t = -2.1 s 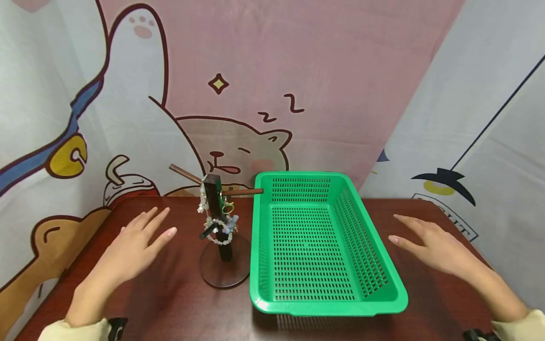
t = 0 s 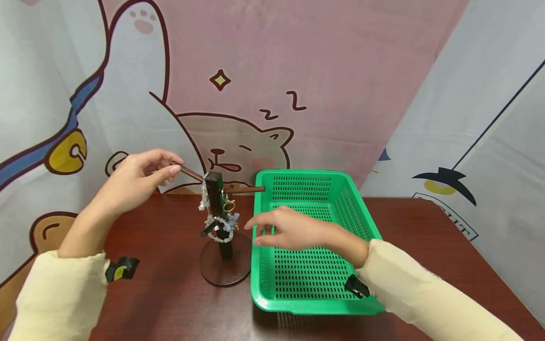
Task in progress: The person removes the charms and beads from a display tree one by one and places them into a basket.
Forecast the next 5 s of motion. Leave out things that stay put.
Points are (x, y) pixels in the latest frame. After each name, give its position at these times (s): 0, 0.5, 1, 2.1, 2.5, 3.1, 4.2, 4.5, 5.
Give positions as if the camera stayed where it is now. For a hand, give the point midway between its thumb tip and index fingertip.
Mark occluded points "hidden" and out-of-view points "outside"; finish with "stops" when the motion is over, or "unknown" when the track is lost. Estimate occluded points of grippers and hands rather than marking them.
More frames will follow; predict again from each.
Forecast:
pale beaded bracelet: (219, 229) (219, 229) (218, 230) (215, 231) (207, 237) (217, 252) (275, 212) (279, 217) (280, 226)
right hand: (255, 238) (236, 230) (232, 229) (230, 233) (225, 239) (236, 245) (292, 209) (293, 214) (294, 223)

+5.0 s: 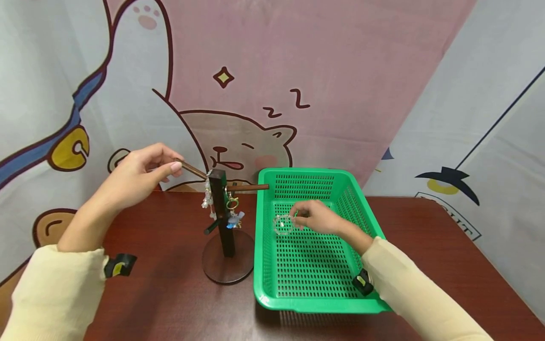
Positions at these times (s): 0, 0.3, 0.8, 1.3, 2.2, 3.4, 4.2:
pale beaded bracelet: (284, 224) (284, 239) stops
blue charm with gold key ring: (233, 211) (233, 211) (233, 211) (233, 211) (229, 214) (229, 215) (253, 208)
right hand: (297, 222) (296, 219) (288, 215) (263, 215) (239, 212) (240, 216) (264, 211)

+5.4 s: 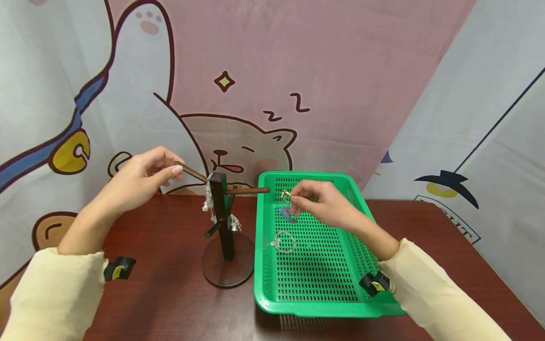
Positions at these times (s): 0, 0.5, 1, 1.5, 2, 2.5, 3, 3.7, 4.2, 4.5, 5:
blue charm with gold key ring: (287, 207) (291, 215) (290, 226) (286, 241) stops
left hand: (187, 168) (187, 168) (187, 167) (189, 169) (195, 197) (217, 232) (218, 235) (206, 230) (200, 217) stops
right hand: (297, 203) (301, 214) (302, 221) (302, 220) (303, 221) (302, 223) (300, 223) (293, 222) (290, 224) (283, 226) (261, 230)

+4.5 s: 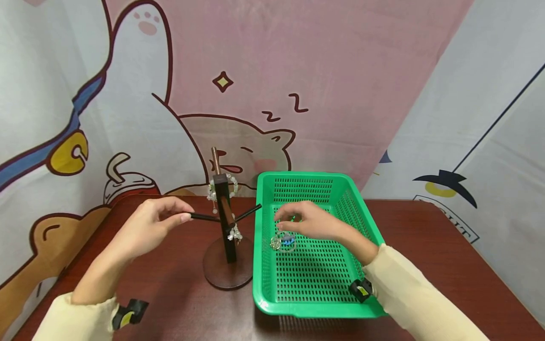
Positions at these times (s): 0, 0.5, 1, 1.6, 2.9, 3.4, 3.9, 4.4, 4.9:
pale beaded bracelet with pink charm: (235, 233) (235, 233) (235, 233) (234, 233) (252, 218) (272, 207) (285, 213) (291, 219) (292, 225)
right hand: (282, 227) (260, 230) (249, 235) (243, 241) (264, 224) (285, 212) (300, 215) (305, 221) (304, 225)

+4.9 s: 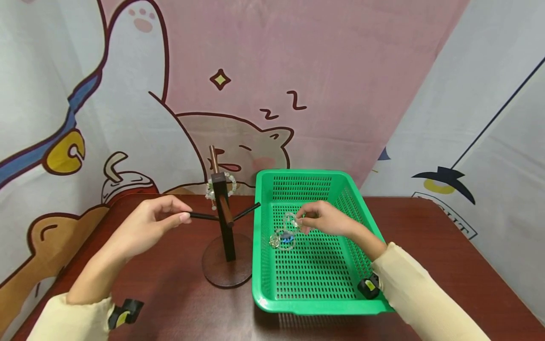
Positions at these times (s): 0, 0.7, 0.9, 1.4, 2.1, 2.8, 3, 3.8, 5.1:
pale beaded bracelet with pink charm: (291, 223) (286, 242) stops
right hand: (303, 223) (298, 216) (290, 212) (270, 210) (265, 210) (267, 225) (267, 226) (267, 227) (272, 233)

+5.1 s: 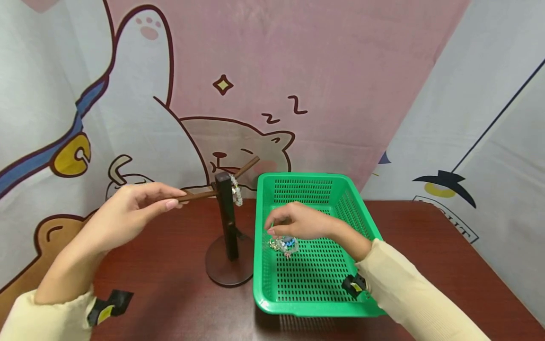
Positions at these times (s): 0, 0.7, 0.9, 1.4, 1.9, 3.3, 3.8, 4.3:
whitish beaded bracelet: (236, 190) (236, 190) (236, 190) (232, 190) (232, 190) (250, 175) (265, 172) (280, 194)
right hand: (273, 235) (260, 217) (255, 209) (245, 205) (244, 207) (271, 180) (285, 177) (296, 196)

